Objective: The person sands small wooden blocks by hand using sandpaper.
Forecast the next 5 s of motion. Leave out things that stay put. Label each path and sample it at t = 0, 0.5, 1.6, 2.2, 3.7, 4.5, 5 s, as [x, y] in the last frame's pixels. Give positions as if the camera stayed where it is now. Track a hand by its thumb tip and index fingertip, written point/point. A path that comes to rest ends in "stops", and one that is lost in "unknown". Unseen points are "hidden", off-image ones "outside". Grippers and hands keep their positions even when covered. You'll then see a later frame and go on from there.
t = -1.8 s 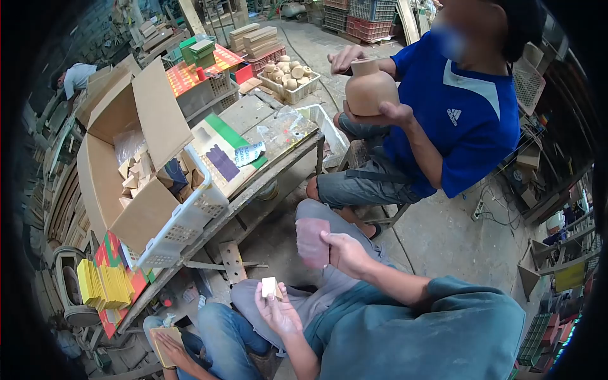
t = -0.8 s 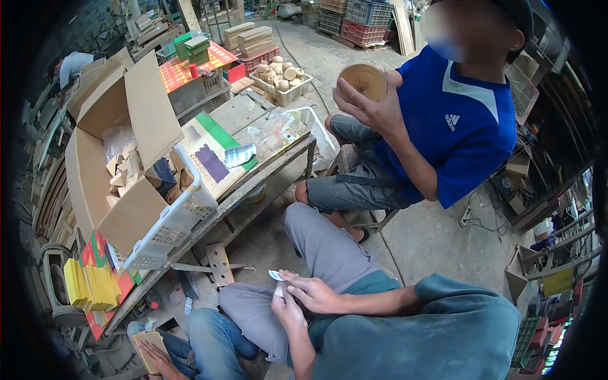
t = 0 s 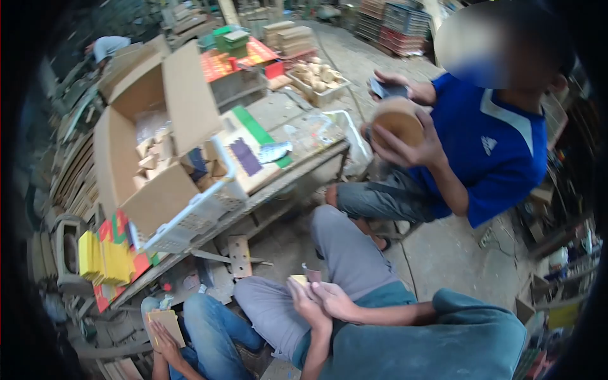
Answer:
small triangular wooden block: [298, 281] [301, 281] [311, 280] [302, 289] [300, 294] [301, 293] [304, 287]
maroon sandpaper piece with white printed backing: [313, 275] [311, 269] [314, 263] [307, 278] [297, 275] [301, 272] [298, 270]
left hand: [311, 284]/[291, 279] [312, 287]/[295, 278] [317, 287]/[300, 276] [307, 289]/[302, 281] stops
right hand: [314, 280]/[308, 292] [313, 277]/[305, 288] [319, 264]/[317, 280] [313, 288]/[309, 294] [293, 282]/[302, 280] [298, 279]/[304, 280] [298, 275]/[302, 282]

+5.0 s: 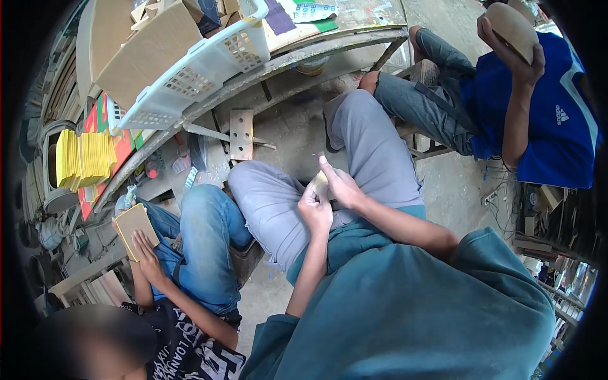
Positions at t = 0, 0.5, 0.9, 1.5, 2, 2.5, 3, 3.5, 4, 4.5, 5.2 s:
small triangular wooden block: [319, 182] [309, 183] [322, 180] [311, 183] [313, 184] [320, 183] [324, 182] [323, 182] [316, 187] [308, 176] [317, 172]
maroon sandpaper piece with white printed backing: [319, 160] [311, 164] [327, 167] [320, 171] [322, 172] [327, 170] [331, 173] [333, 173] [328, 170] [383, 149] [335, 183]
left hand: [320, 183]/[318, 176] [315, 184]/[313, 176] [324, 183]/[321, 176] [319, 185]/[317, 178] [321, 185]/[319, 179] [327, 184]/[325, 178] [328, 186]/[326, 180] [328, 185]/[326, 179] [325, 185]/[322, 182] [301, 181]/[304, 174] [306, 186]/[312, 167]
right hand: [320, 167]/[318, 176] [316, 168]/[314, 172] [337, 159]/[319, 167] [329, 167]/[318, 181] [331, 166]/[322, 190] [338, 155]/[320, 183] [339, 158]/[325, 186] [334, 162]/[325, 189] [327, 167]/[324, 189] [385, 147]/[375, 160] [356, 191]/[334, 179]

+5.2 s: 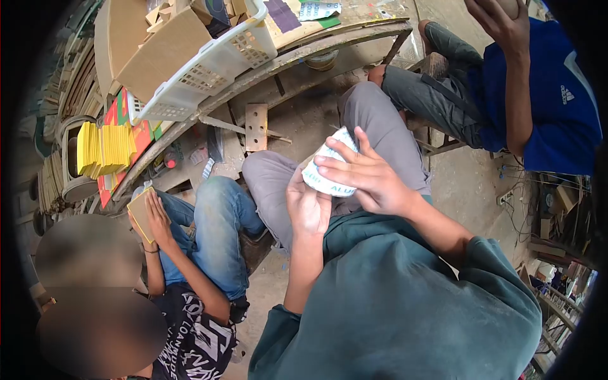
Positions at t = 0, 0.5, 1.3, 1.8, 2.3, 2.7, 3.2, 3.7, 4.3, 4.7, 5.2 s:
small triangular wooden block: [319, 158] [324, 152] [329, 156] [335, 162] [348, 184] [327, 174] hidden hidden hidden hidden hidden
maroon sandpaper piece with white printed backing: [331, 164] [336, 133] [350, 151] [345, 155] [365, 181] [374, 164] [321, 145] [312, 153] [306, 147] [307, 155] [309, 157]
left hand: [305, 169]/[312, 152] [321, 166]/[314, 143] [339, 161]/[326, 148] [348, 171]/[321, 140] [329, 176]/[347, 169] [317, 162]/[332, 167] [315, 156]/[318, 161] [317, 155]/[318, 160] [301, 156]/[308, 160] stops
right hand: [352, 174]/[327, 160] [355, 156]/[339, 133] [364, 137]/[348, 136] [362, 172]/[353, 157] [382, 202]/[373, 193] [370, 161]/[363, 144] [323, 153]/[321, 147] [316, 155]/[319, 152] [300, 168]/[314, 149] [299, 177]/[317, 151] [297, 184]/[319, 156]

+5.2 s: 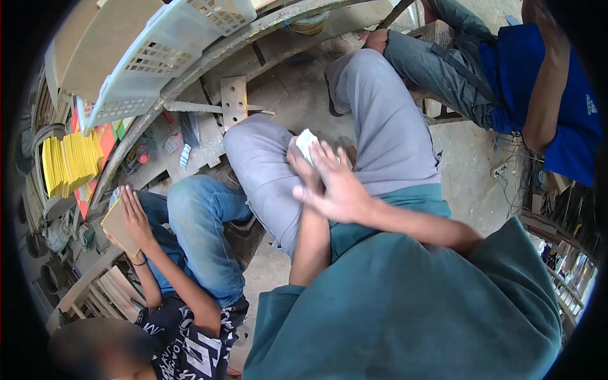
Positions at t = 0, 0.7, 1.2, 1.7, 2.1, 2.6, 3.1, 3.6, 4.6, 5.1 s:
small triangular wooden block: hidden [310, 146] [312, 145] hidden hidden hidden hidden hidden [341, 153] [351, 174]
maroon sandpaper piece with white printed backing: [307, 145] [310, 126] [311, 127] [311, 130] [303, 149] [310, 145] [310, 153] [306, 153] [388, 82] [382, 126]
left hand: [298, 138]/[305, 145] [300, 138]/[307, 143] [300, 138]/[307, 144] [301, 140]/[309, 145] [300, 140]/[308, 144] [299, 140]/[308, 144] [307, 141]/[313, 147] [295, 141]/[306, 144] [349, 176]/[323, 126] [358, 197]/[333, 136]
right hand: [295, 183]/[319, 141] [294, 164]/[320, 128] [293, 172]/[316, 128] [298, 173]/[319, 133] [294, 183]/[317, 140] [300, 178]/[319, 140] [298, 184]/[320, 141] [298, 177]/[312, 142] [416, 136]/[386, 112] [410, 165]/[390, 159]

